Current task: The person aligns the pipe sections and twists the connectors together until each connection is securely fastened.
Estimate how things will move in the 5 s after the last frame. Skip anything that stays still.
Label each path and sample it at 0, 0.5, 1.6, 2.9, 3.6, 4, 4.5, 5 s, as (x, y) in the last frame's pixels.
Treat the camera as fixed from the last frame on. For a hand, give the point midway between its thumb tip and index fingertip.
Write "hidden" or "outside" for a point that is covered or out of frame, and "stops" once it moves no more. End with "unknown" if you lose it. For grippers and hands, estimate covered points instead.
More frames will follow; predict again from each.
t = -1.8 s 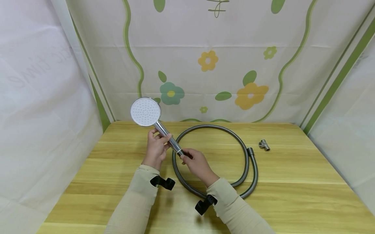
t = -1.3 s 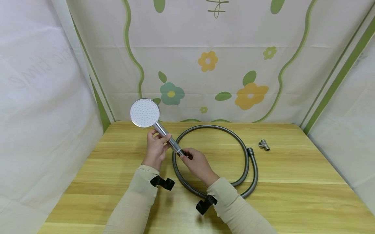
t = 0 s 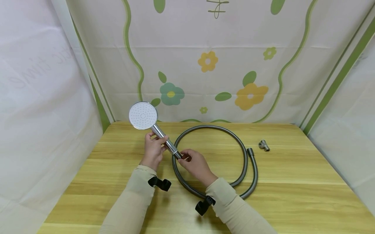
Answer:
chrome shower head with round white face: (152, 125) (151, 127) (151, 130) (150, 132) (151, 133) stops
left hand: (161, 134) (160, 135) (158, 138) (158, 140) (158, 141) stops
right hand: (178, 158) (178, 159) (178, 161) (180, 160) (180, 161) (181, 163) (182, 163) (186, 164)

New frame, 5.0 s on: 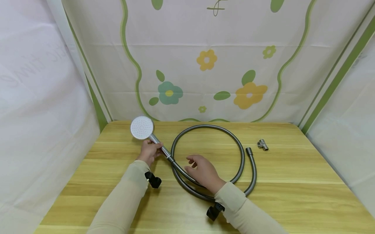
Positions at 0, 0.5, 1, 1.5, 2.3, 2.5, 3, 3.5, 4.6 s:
right hand: (185, 165) (188, 165) (192, 165) (196, 167) (200, 167) (201, 167) (204, 166) (207, 166) (213, 166)

